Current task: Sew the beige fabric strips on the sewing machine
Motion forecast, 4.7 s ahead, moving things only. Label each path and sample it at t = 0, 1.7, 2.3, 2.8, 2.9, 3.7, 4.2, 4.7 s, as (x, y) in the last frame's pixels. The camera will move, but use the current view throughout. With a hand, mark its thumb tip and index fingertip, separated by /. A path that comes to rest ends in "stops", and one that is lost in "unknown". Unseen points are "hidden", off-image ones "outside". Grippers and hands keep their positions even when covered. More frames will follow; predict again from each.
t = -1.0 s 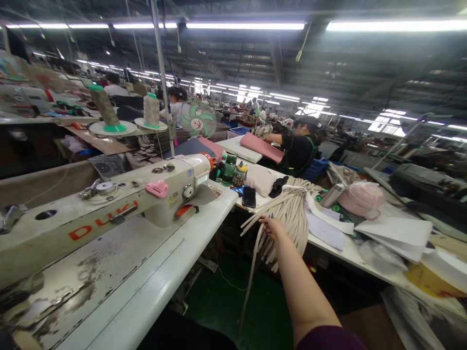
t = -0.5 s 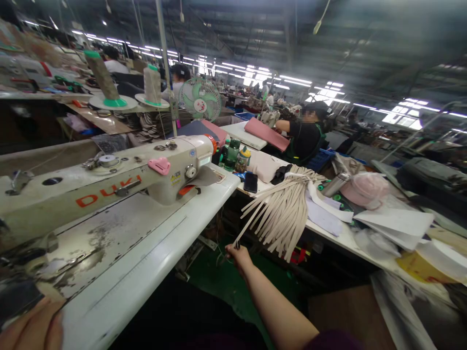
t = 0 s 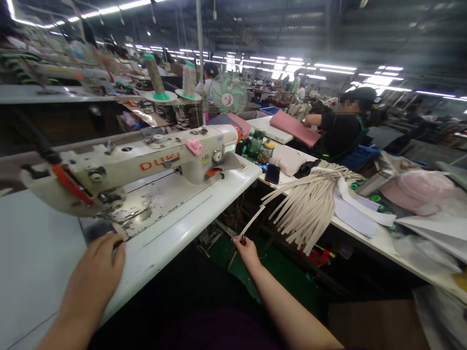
beige fabric strip: (242, 236) (178, 232) (141, 243) (126, 241) (126, 241) (121, 237) hidden hidden
beige fabric strip: hidden hidden hidden hidden hidden (73, 187) outside outside
pink-handled thread snips: (242, 240) hidden hidden (139, 243) (140, 242) (138, 239) (97, 248) (60, 260)
left hand: (123, 245)/(124, 236) (107, 233)/(120, 220) (108, 207)/(108, 196) unknown
right hand: (233, 235)/(233, 241) (175, 247)/(176, 242) (141, 250)/(142, 238) (131, 246)/(126, 236) (131, 245)/(126, 236) (127, 240)/(123, 231) (80, 252)/(88, 258) (40, 254)/(62, 269)

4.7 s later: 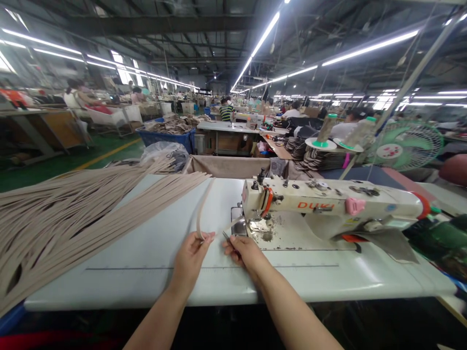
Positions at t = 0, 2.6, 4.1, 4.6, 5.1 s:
beige fabric strip: hidden (252, 247) (251, 256) (249, 242) (247, 231)
pink-handled thread snips: (229, 241) hidden hidden hidden (290, 262)
left hand: (211, 238)/(208, 238) (181, 247)/(186, 239) (247, 256)/(250, 242) (248, 255)/(249, 240) (248, 252)/(249, 238)
right hand: (229, 233)/(224, 246) (258, 267)/(252, 247) unknown

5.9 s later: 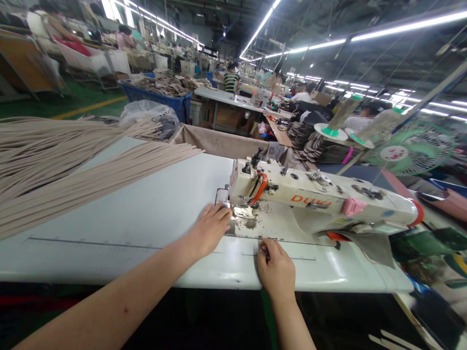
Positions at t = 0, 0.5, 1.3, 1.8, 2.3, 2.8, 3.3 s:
beige fabric strip: hidden hidden (208, 179) (200, 191) (209, 209) (163, 249) (230, 244)
pink-handled thread snips: (266, 253) (266, 252) (266, 252) (264, 251) (264, 252) (268, 255) (318, 307)
left hand: (226, 224)/(233, 215) (229, 203)/(235, 201) (223, 207)/(225, 210) (222, 214)/(225, 216) (230, 229)/(232, 226) (230, 260)/(234, 240) (234, 251)/(233, 239)
right hand: (266, 251)/(261, 245) (267, 251)/(261, 246) (266, 252)/(262, 247) (267, 252)/(262, 247) (267, 253)/(262, 247) (269, 256)/(264, 245) (331, 305)/(310, 303)

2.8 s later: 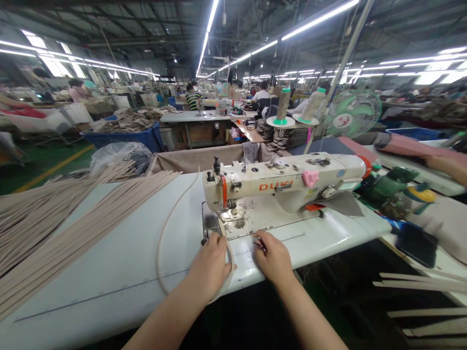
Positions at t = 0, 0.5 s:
beige fabric strip: (160, 277) (224, 249)
pink-handled thread snips: (260, 245) (316, 275)
left hand: (228, 264)/(227, 244) (230, 253)/(227, 244)
right hand: (261, 246)/(255, 238) (324, 267)/(310, 274)

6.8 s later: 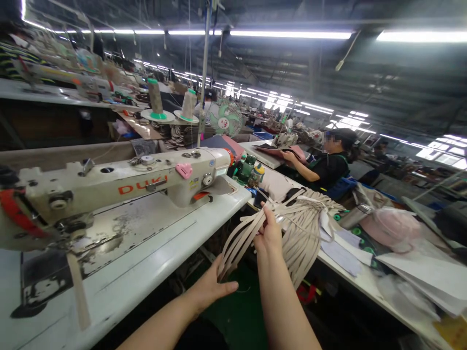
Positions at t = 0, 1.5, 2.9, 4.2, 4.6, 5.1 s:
pink-handled thread snips: hidden (239, 252) (240, 244) (275, 212) (284, 204) (265, 226)
bunch of beige fabric strips: (244, 235) (223, 248) (219, 239) (235, 246) (226, 239) (220, 248)
left hand: (238, 284)/(231, 252) (213, 266)/(205, 267) (210, 263)/(203, 277) (198, 270)/(194, 304) (192, 268)/(187, 297) (188, 276)/(188, 291)
right hand: (266, 205)/(262, 206) (224, 251)/(221, 255) (224, 243)/(220, 246) (261, 203)/(257, 203) (267, 196)/(264, 200) (251, 221)/(253, 217)

